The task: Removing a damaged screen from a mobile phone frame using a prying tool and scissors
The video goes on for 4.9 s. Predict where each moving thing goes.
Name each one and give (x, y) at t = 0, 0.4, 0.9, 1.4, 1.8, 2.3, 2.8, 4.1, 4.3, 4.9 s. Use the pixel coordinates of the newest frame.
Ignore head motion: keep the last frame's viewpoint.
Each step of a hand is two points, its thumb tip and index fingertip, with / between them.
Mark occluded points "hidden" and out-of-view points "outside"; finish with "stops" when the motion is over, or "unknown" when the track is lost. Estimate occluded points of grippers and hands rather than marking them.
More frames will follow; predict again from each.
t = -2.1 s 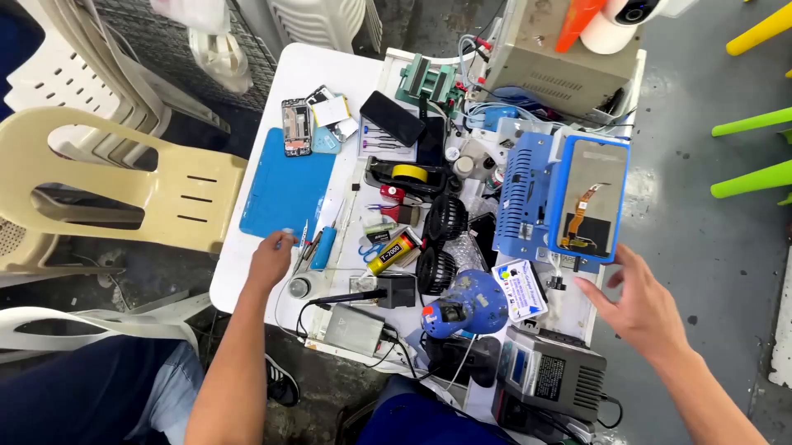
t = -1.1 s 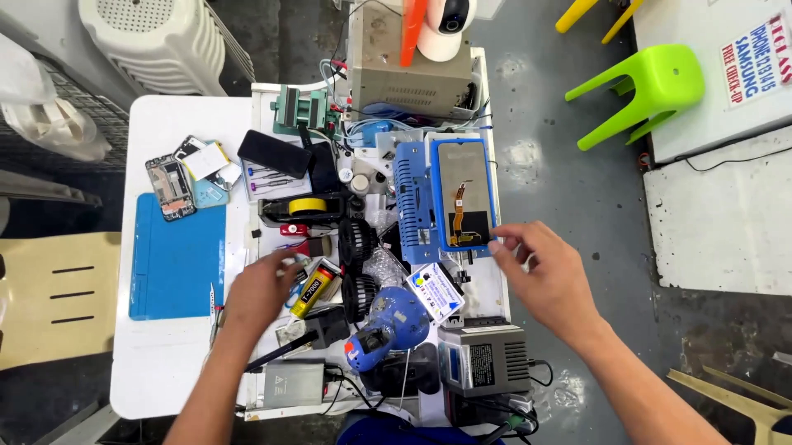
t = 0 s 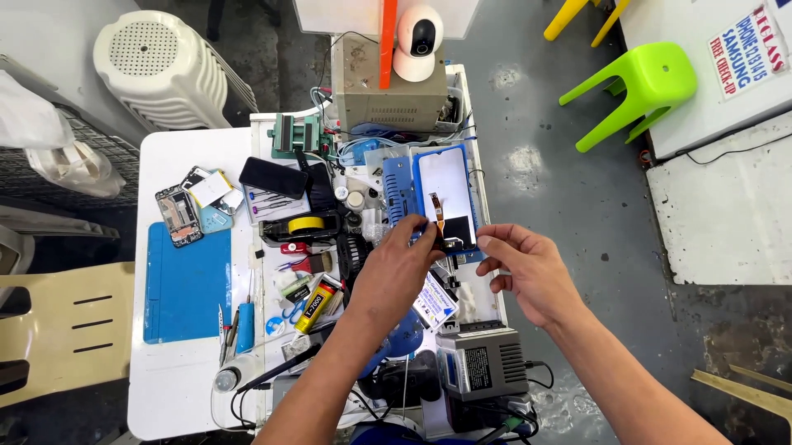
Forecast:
black phone screen panel: (447, 198) (447, 199) (482, 183) (474, 209) (371, 415) outside outside outside outside outside
left hand: (441, 252)/(435, 227) (444, 253)/(431, 226) (440, 255)/(431, 230) (435, 274)/(438, 231) (356, 427)/(319, 363) outside outside outside outside outside
right hand: (481, 242)/(476, 234) (472, 231)/(470, 229) (515, 208)/(502, 192) (518, 251)/(497, 230) outside outside outside outside outside (37, 442)/(52, 428)

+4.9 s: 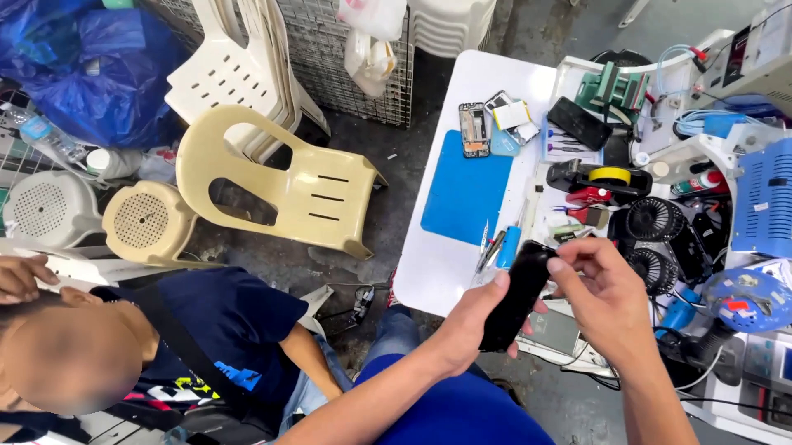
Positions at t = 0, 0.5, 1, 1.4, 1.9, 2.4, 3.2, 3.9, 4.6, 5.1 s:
black phone screen panel: (517, 297) (508, 279) (535, 281) (576, 157) (558, 61) (532, 87) (543, 69) (644, 51) (673, 12) (675, 7)
black-handled metal prying blade: (493, 247) (493, 247) (493, 247) (493, 247) (493, 247) (493, 251) (524, 220) (525, 173) (534, 121) (559, 94)
left hand: (507, 274)/(546, 286) (495, 252)/(541, 277) (527, 247)/(570, 282) (580, 123)/(605, 177) (577, 25)/(576, 89) (554, 57)/(547, 116) (564, 31)/(566, 94) outside/(685, 71) outside/(726, 27) outside/(726, 26)
right hand: (555, 263)/(558, 258) (569, 270)/(574, 267) (614, 298)/(609, 291) (619, 236)/(614, 235) (479, 244)/(472, 246) (467, 258)/(488, 257) (516, 220)/(523, 225) (529, 173)/(531, 170) (524, 116)/(552, 115) (542, 96)/(579, 86)

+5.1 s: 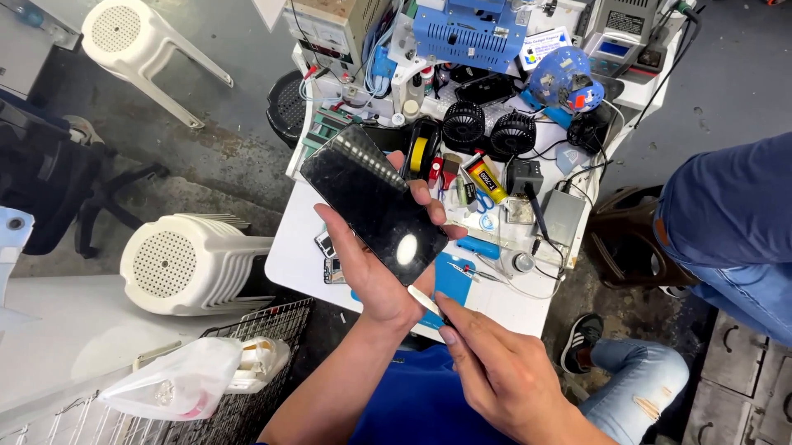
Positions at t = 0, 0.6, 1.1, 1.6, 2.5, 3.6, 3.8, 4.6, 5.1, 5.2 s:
black phone screen panel: (374, 205) (375, 212) (376, 216) (369, 215) (349, 216) (354, 216) (356, 218) (360, 221) stops
black-handled metal prying blade: (443, 315) (443, 323) (444, 323) (438, 315) (415, 306) (410, 301) stops
left hand: (320, 209)/(397, 160) (323, 214)/(399, 173) (323, 222)/(398, 173) (325, 221)/(394, 176) (304, 222)/(365, 175) (309, 223)/(370, 176) (310, 222)/(371, 180) (315, 225)/(373, 190) stops
right hand: (447, 336)/(440, 298) (449, 340)/(437, 303) (447, 340)/(440, 304) (440, 330)/(433, 298) (419, 318)/(409, 290) (416, 313)/(407, 286) stops

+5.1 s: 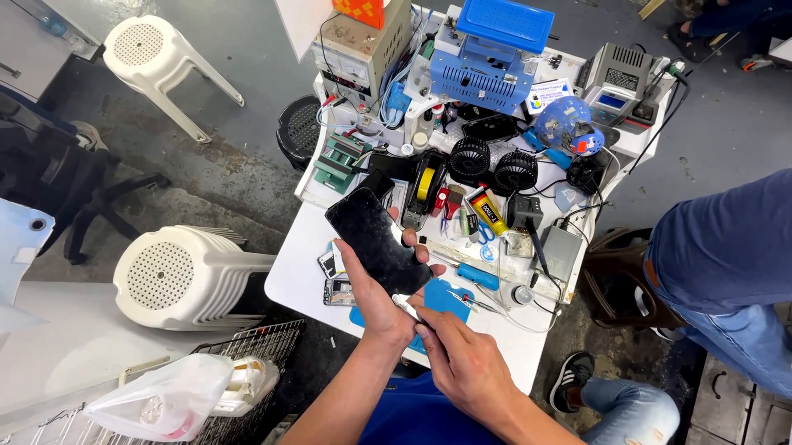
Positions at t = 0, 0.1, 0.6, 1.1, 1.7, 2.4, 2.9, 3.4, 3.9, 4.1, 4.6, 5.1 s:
black phone screen panel: (379, 244) (379, 244) (379, 245) (379, 245) (378, 250) (377, 250) (370, 252) (363, 250) (372, 253) (378, 257) (380, 262) (324, 287)
black-handled metal prying blade: (421, 321) (421, 321) (420, 319) (420, 318) (418, 318) (421, 321) (423, 326) (425, 323) (427, 322) (425, 317) (425, 317) (382, 328)
left hand: (338, 244)/(393, 215) (338, 242)/(393, 215) (339, 241)/(393, 216) (338, 245)/(394, 214) (341, 251)/(395, 216) (341, 249)/(394, 219) (332, 253)/(384, 221) (323, 251)/(373, 216) (332, 258)/(384, 224) (338, 262)/(389, 227) (343, 262)/(394, 232) (285, 294)/(332, 258)
right hand: (423, 332)/(417, 309) (423, 333)/(416, 307) (423, 330)/(419, 309) (424, 326)/(414, 315) (425, 318)/(413, 321) (427, 321)/(412, 322) (425, 335)/(419, 318) (428, 337)/(423, 317) (428, 334)/(425, 316) (428, 331)/(424, 309) (427, 326)/(423, 312) (376, 328)/(372, 332)

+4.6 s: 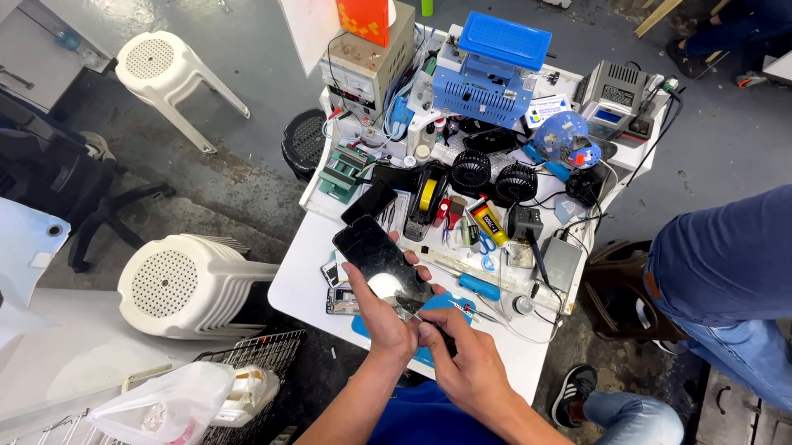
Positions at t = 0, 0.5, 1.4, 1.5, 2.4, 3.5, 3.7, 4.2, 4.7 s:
black phone screen panel: (382, 267) (327, 292) (242, 394) (235, 401) (230, 402) (239, 412) (232, 424) outside outside
black-handled metal prying blade: (426, 321) (386, 332) (305, 384) (297, 386) (264, 385) (193, 366) (162, 361) (163, 387) (163, 404)
clear cracked screen protector: hidden hidden hidden hidden (211, 412) (142, 423) (112, 412) (127, 414) (131, 425)
left hand: (346, 266)/(395, 238) (289, 298)/(335, 263) (209, 416)/(241, 364) (201, 426)/(232, 370) (194, 425)/(231, 371) (196, 430)/(242, 376) outside/(239, 391) outside outside
right hand: (427, 331)/(424, 317) (377, 332)/(374, 336) (293, 399)/(294, 389) (285, 401)/(286, 393) (251, 392)/(236, 397) (174, 371)/(181, 382) (149, 365)/(152, 371) (157, 388)/(154, 389) (169, 392)/(156, 406)

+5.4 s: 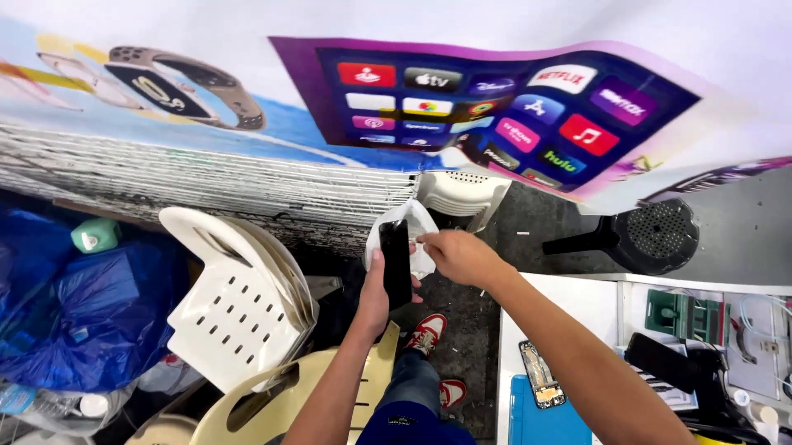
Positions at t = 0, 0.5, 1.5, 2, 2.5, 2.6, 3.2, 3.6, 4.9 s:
black phone screen panel: (396, 265) (428, 289) outside (662, 436) (705, 387) (709, 386) (673, 388) (653, 407) outside
black-handled metal prying blade: (423, 241) (550, 393) hidden hidden outside outside outside outside hidden
strip of clear tape: hidden hidden hidden hidden hidden hidden (680, 433) outside outside
left hand: (373, 247)/(413, 246) (419, 261)/(451, 281) (661, 414)/outside (674, 402)/(687, 436) (726, 354)/(721, 409) (732, 356)/(721, 407) (699, 363)/(682, 410) (677, 389)/(662, 432) (676, 443)/outside
right hand: (427, 247)/(428, 248) (552, 388)/(546, 380) outside outside outside outside (679, 436)/(675, 432) outside outside

